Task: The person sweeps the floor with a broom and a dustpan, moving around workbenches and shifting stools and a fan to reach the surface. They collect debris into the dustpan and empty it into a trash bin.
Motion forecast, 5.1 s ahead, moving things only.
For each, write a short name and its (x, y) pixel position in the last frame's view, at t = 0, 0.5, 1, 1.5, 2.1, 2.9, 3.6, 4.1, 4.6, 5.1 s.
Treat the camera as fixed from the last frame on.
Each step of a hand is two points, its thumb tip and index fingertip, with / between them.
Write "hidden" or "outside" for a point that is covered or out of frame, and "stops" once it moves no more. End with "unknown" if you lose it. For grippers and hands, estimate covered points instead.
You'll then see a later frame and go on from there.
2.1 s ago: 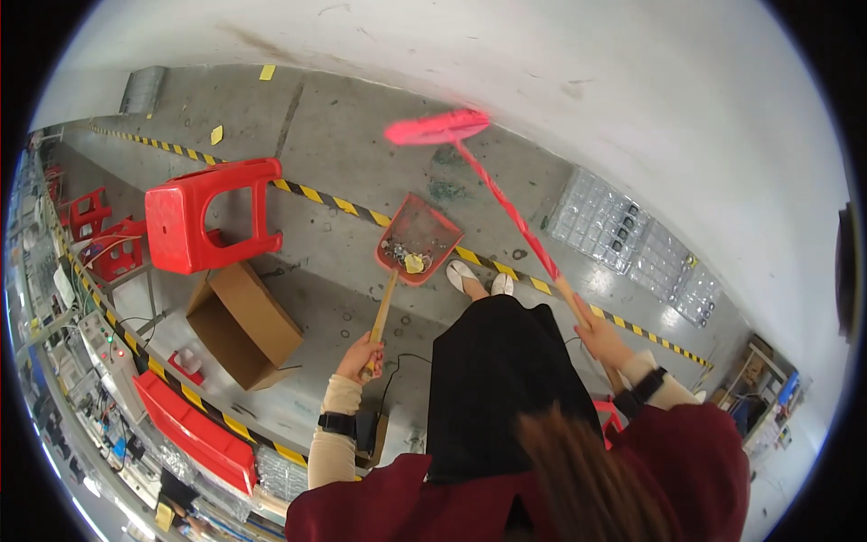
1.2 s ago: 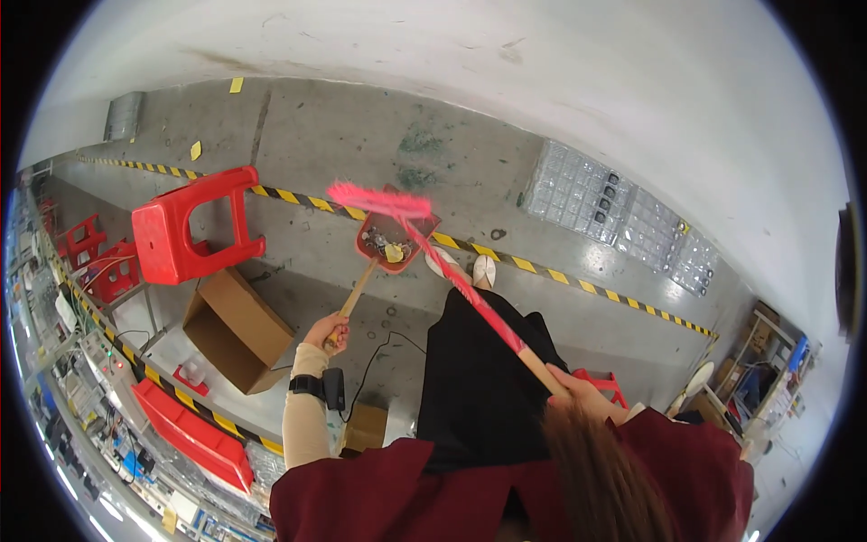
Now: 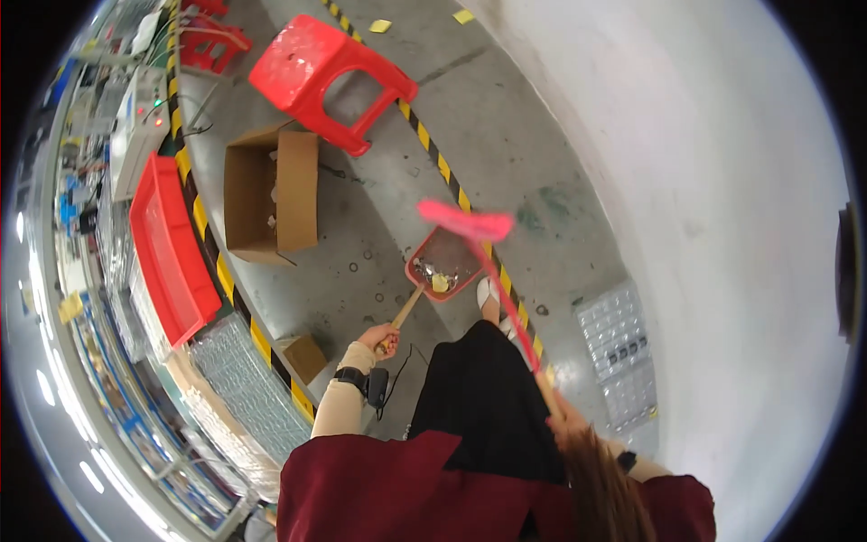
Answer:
pink broom with wooden handle: (515, 318) (536, 173) outside outside outside outside outside outside outside outside
red dustpan with wooden handle: (444, 264) (442, 177) outside outside outside (390, 1) outside outside outside outside
yellow paper square: (463, 16) (463, 16) (463, 16) (463, 16) (463, 16) (457, 46) (436, 60) (434, 63) (401, 43) (405, 49)
yellow paper square: (381, 26) (381, 26) (381, 26) (381, 26) (381, 26) (381, 26) (381, 26) (381, 26) (354, 8) (368, 34)
left hand: (397, 330)/(392, 330) (423, 275)/(418, 283) (402, 47)/(400, 53) (382, 12)/(379, 15) (385, 13)/(386, 15) (395, 25)/(391, 24) (371, 13)/(370, 15) outside/(360, 1) outside outside
right hand: (550, 420)/(557, 391) (616, 322)/(615, 276) (488, 18)/(483, 1) outside outside outside outside outside outside outside

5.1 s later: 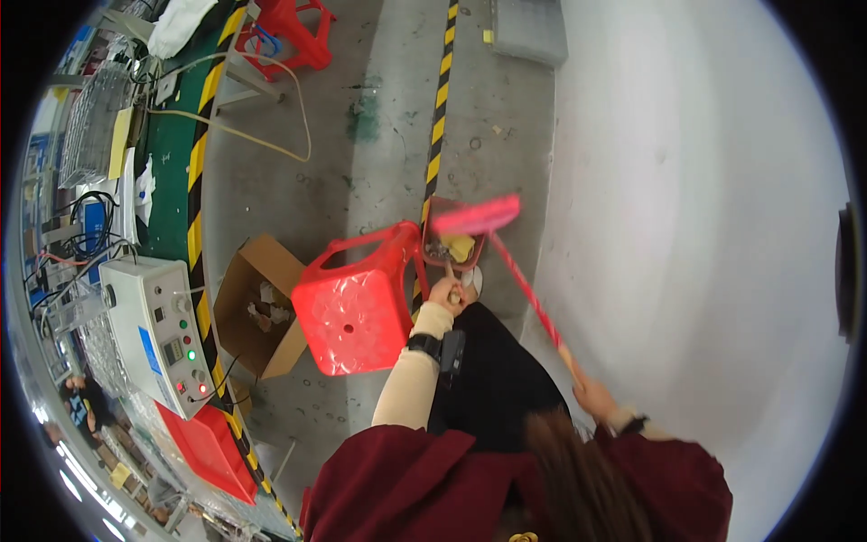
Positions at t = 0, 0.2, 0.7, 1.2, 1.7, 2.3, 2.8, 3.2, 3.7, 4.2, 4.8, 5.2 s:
pink broom with wooden handle: (534, 301) (538, 292) (461, 100) (444, 71) (477, 132) (334, 113) (286, 174) (422, 124) (477, 86) (471, 104) outside outside
red dustpan with wooden handle: (452, 240) (452, 233) (387, 152) (353, 120) (358, 118) (343, 150) (326, 177) (334, 173) (362, 126) (394, 97) outside outside
yellow paper square: (462, 245) (458, 244) (415, 186) (380, 167) (390, 168) (386, 180) (387, 189) (389, 189) (386, 168) (403, 147) (408, 47) outside
yellow paper square: (443, 226) (439, 238) (398, 187) (370, 176) (376, 185) (384, 196) (384, 202) (387, 202) (376, 177) (392, 153) (394, 64) (389, 11)
left hand: (457, 278)/(454, 282) (460, 279)/(457, 283) (406, 200)/(402, 205) (358, 159)/(355, 164) (366, 167)/(363, 172) (383, 196)/(384, 201) (381, 196)/(383, 199) (385, 196)/(388, 200) (396, 195)/(394, 200) (387, 161)/(384, 164) (385, 35)/(383, 39) outside
right hand: (577, 389)/(578, 361) (592, 395)/(595, 366) (497, 147)/(494, 121) (489, 120)/(483, 92) (593, 159)/(569, 133) (397, 110)/(372, 100) (322, 165)/(301, 165) (519, 93)/(487, 87) (586, 137)/(569, 109) (565, 163)/(560, 148) (524, 19)/(524, 8) outside

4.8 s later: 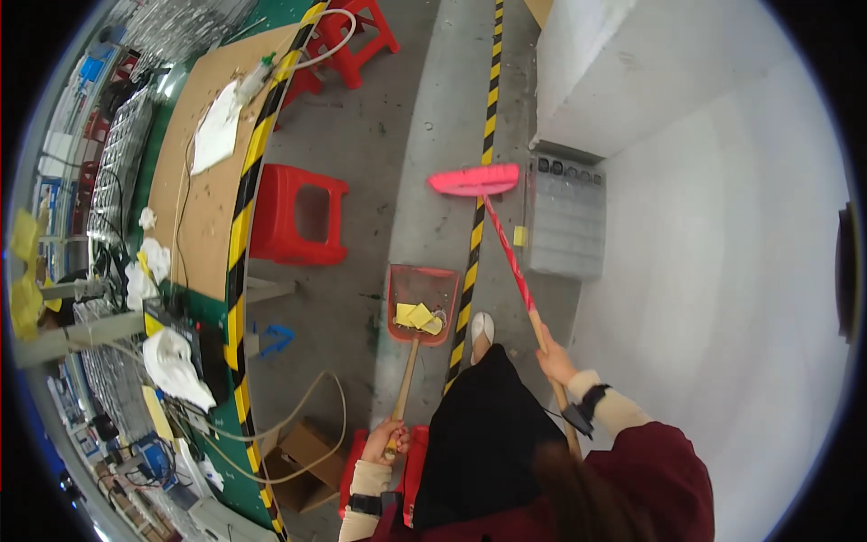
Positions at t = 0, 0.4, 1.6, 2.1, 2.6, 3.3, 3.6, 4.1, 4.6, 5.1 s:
pink broom with wooden handle: (519, 278) (527, 199) (508, 38) (488, 12) outside outside outside outside outside outside
red dustpan with wooden handle: (421, 304) (414, 198) (436, 17) outside outside outside outside outside outside outside
yellow paper square: (420, 316) (414, 209) (438, 20) outside outside outside outside outside outside outside
yellow paper square: (405, 314) (399, 210) (426, 20) outside outside outside outside outside outside outside
left hand: (401, 422)/(399, 420) (391, 336)/(390, 330) (418, 37)/(417, 48) outside/(411, 5) outside outside outside outside stops
right hand: (538, 350)/(545, 322) (562, 283)/(565, 251) (522, 59)/(526, 53) (512, 24)/(513, 18) outside outside outside outside outside outside

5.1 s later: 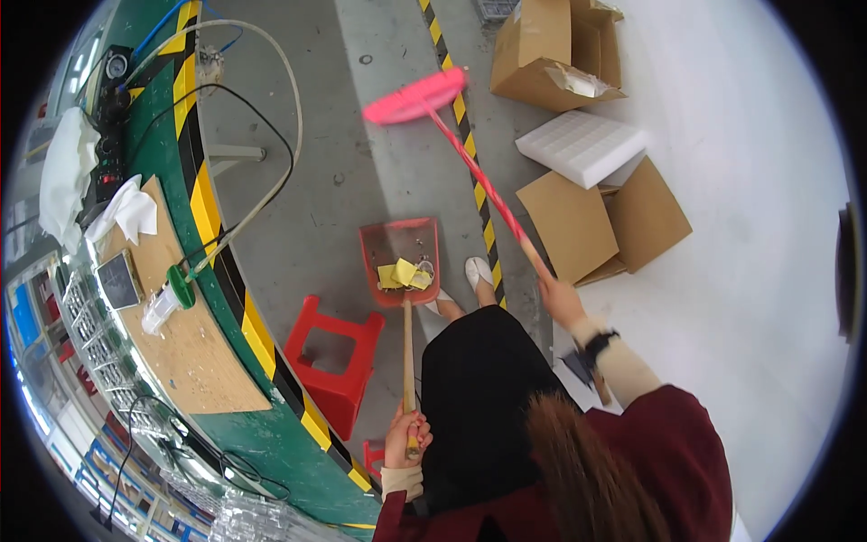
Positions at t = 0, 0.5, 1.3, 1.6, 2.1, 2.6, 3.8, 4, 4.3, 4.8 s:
pink broom with wooden handle: (497, 202) (506, 191) (465, 43) (516, 62) outside outside outside outside outside outside
red dustpan with wooden handle: (401, 262) (388, 200) (367, 90) (359, 60) (297, 38) (284, 48) outside outside (312, 8) (313, 25)
yellow paper square: (404, 271) (393, 209) (377, 96) (367, 65) (307, 39) (293, 46) outside outside (312, 14) (308, 34)
yellow paper square: (387, 276) (376, 217) (360, 105) (350, 72) (296, 49) (284, 57) (306, 9) (309, 2) (300, 21) (293, 40)
right hand: (542, 284)/(541, 260) (558, 294)/(559, 262) (556, 126)/(545, 96) (595, 130)/(582, 100) outside outside outside outside outside outside

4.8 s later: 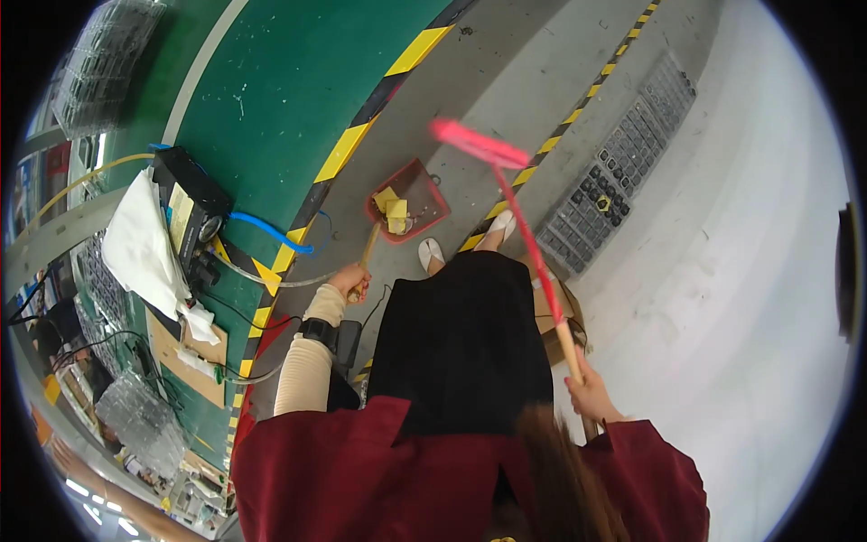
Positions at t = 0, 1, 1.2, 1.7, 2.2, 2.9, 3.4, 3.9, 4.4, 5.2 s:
pink broom with wooden handle: (538, 260) (479, 279) (449, 308) (426, 166) (473, 285) (563, 151) (651, 139) (625, 149) (713, 79) (758, 41)
red dustpan with wooden handle: (408, 202) (391, 228) (389, 234) (376, 234) (389, 224) (494, 111) (544, 104) (572, 97) (641, 22) outside
yellow paper square: (397, 209) (383, 235) (383, 241) (378, 245) (387, 231) (489, 114) (535, 102) (564, 95) (634, 18) outside
yellow paper square: (385, 199) (372, 229) (371, 234) (367, 245) (375, 233) (477, 114) (526, 96) (554, 88) (625, 9) outside
left hand: (369, 273)/(363, 277) (347, 302)/(341, 306) (343, 314)/(337, 318) (323, 328)/(318, 332) (345, 308)/(340, 315) (442, 182)/(435, 189) (486, 156)/(480, 155) (517, 127)/(513, 125) (597, 43)/(594, 41) outside
right hand: (570, 379)/(576, 345) (515, 369)/(520, 337) (517, 403)/(517, 370) (452, 243)/(450, 210) (532, 396)/(533, 364) (599, 255)/(601, 228) (663, 243)/(669, 220) (665, 269)/(665, 240) (726, 171)/(725, 158) (765, 66)/(762, 67)

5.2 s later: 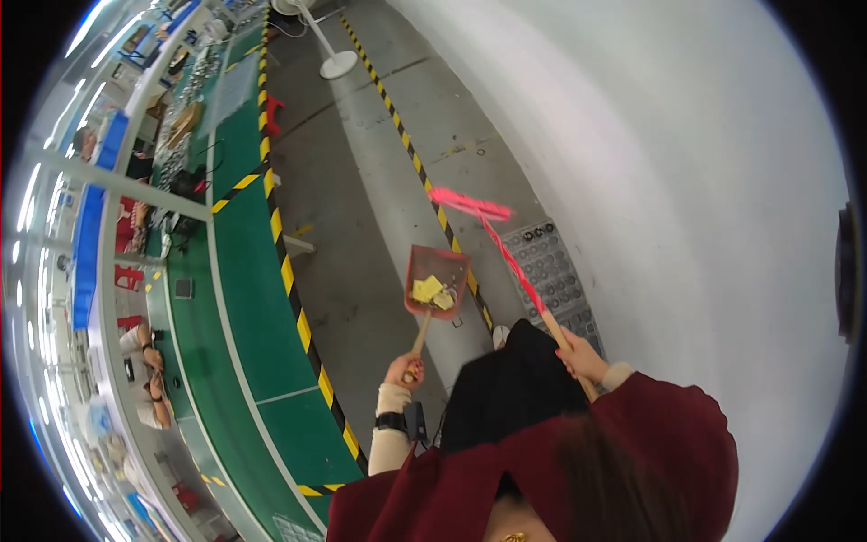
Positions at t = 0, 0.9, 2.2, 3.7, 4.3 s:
pink broom with wooden handle: (523, 278) (444, 204) (396, 79) outside outside
red dustpan with wooden handle: (436, 282) (413, 183) (368, 103) (351, 12) outside
yellow paper square: (431, 286) (407, 185) (366, 106) (350, 14) outside
yellow paper square: (420, 290) (400, 184) (360, 109) (346, 16) outside
left hand: (418, 354)/(416, 359) (384, 213)/(380, 216) (353, 131)/(351, 134) (340, 25)/(339, 25) outside
right hand: (558, 354)/(558, 326) (485, 244)/(490, 233) (443, 80)/(441, 78) outside outside

